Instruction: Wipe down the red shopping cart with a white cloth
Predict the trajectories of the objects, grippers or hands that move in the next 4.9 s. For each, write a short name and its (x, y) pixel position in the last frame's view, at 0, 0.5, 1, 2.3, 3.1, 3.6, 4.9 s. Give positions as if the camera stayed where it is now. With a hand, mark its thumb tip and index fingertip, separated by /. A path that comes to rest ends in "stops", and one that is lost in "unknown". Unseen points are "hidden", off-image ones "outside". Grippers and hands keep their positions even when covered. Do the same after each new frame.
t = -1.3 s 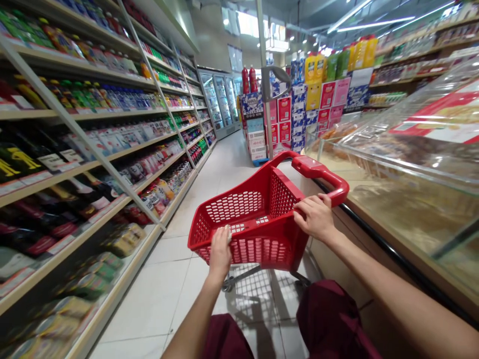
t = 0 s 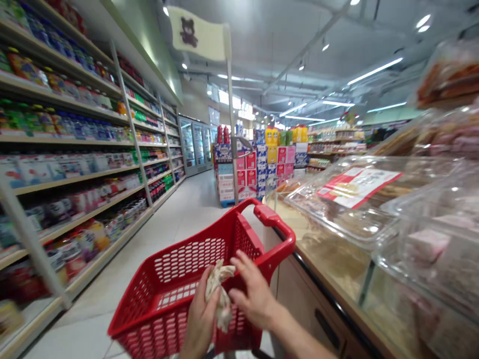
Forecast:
red shopping cart: (201, 287) (204, 285) (207, 283) (200, 285) (200, 285) (200, 285) (188, 254)
white cloth: (220, 289) (282, 235) (276, 240) (239, 289) (221, 327) (221, 341) (234, 290)
right hand: (238, 286)/(236, 257) (286, 239)/(283, 230) (279, 248)/(268, 237) (248, 288)/(240, 277) (230, 311)/(232, 310) (232, 315)/(233, 314) (242, 277)/(241, 273)

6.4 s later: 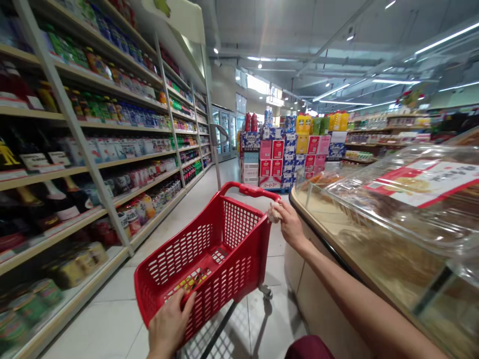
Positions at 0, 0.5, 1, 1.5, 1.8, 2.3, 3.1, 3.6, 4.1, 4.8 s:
red shopping cart: (208, 259) (217, 264) (225, 263) (232, 263) (233, 261) (237, 264) (232, 274) (226, 272) (222, 263) (220, 255)
white cloth: (274, 212) (286, 222) (298, 232) (285, 272) (296, 245) (271, 286) (210, 307) (165, 323) (188, 292) (230, 277)
left hand: (191, 296)/(188, 300) (206, 285)/(204, 277) (209, 281)/(209, 278) (211, 284)/(212, 275) (210, 285)/(213, 276) (211, 290)/(214, 278) (217, 313)/(223, 304) (156, 329)/(166, 321) (150, 320)/(163, 291) (187, 307)/(193, 277)
right hand: (284, 216)/(274, 206) (279, 238)/(270, 231) (306, 230)/(292, 222) (298, 272)/(285, 264) (307, 261)/(293, 249) (275, 288)/(262, 282) (226, 314)/(207, 294) (175, 322)/(158, 313) (193, 318)/(182, 313) (234, 289)/(225, 283)

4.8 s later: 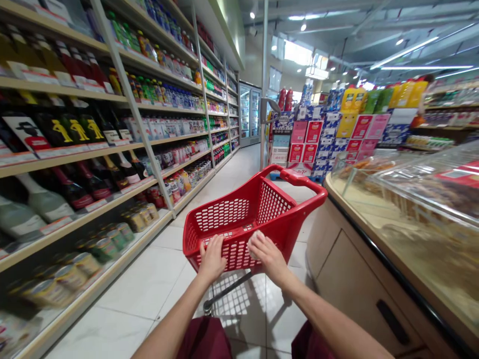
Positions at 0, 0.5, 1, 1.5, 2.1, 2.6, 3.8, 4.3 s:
red shopping cart: (247, 224) (247, 229) (247, 230) (252, 232) (255, 230) (256, 228) (258, 235) (260, 235)
white cloth: (254, 244) (247, 228) (294, 211) (284, 220) (289, 216) hidden (217, 243) (226, 243)
left hand: (218, 259)/(223, 238) (219, 259)/(224, 240) (221, 259)/(226, 241) (223, 262)/(227, 242) (227, 261)/(230, 241) (253, 241)/(255, 226) (218, 247)/(226, 235) (223, 253)/(232, 241)
right hand: (258, 254)/(250, 248) (253, 238)/(245, 231) (294, 216)/(289, 213) (292, 222)/(283, 219) (289, 222)/(281, 216) (256, 230)/(254, 217) (272, 243)/(263, 231) (271, 243)/(263, 230)

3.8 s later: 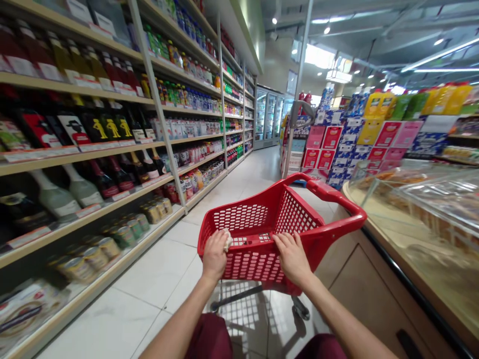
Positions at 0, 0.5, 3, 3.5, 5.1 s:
red shopping cart: (268, 239) (270, 239) (273, 229) (284, 231) (273, 225)
white cloth: (227, 241) (235, 243) (239, 249) (240, 252) (250, 249)
left hand: (228, 245)/(236, 235) (232, 253)/(242, 242) (240, 257)/(247, 245) (232, 255)/(241, 252) (248, 259)/(260, 249)
right hand: (282, 249)/(273, 236) (281, 249)/(273, 234) (259, 265)/(245, 235) (275, 252)/(273, 241) (302, 250)/(304, 235)

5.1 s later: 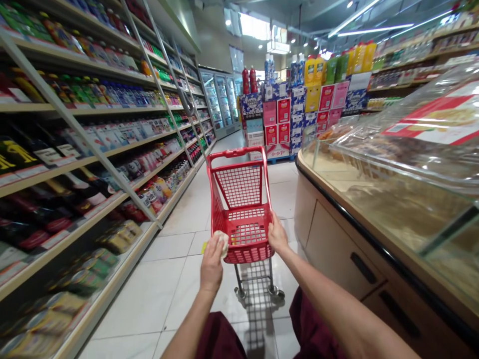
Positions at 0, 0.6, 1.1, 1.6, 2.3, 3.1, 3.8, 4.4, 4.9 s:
white cloth: (222, 243) (247, 244) (250, 243) (250, 234) (245, 238) (279, 221) (247, 237) (272, 258) (283, 241)
left hand: (223, 253)/(232, 239) (245, 255)/(253, 244) (246, 253)/(256, 241) (245, 241)/(244, 226) (226, 257)/(232, 236) (229, 252)/(236, 234) (231, 255)/(239, 235) (232, 253)/(239, 235) (242, 257)/(246, 237)

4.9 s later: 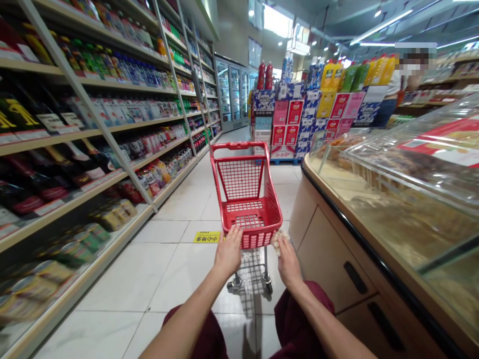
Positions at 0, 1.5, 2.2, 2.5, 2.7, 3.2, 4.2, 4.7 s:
white cloth: (278, 239) (254, 255) (269, 234) (276, 231) (268, 250) (246, 227) (272, 220) (273, 221)
left hand: (236, 249)/(242, 230) (222, 247)/(230, 225) (231, 248)/(239, 230) (231, 248)/(238, 230) unknown
right hand: (283, 252)/(276, 234) (245, 255)/(237, 252) (273, 246)/(264, 237) (282, 244)/(275, 231) (277, 247)/(266, 239) (250, 239)/(240, 232) (274, 231)/(264, 222) (274, 232)/(265, 219)

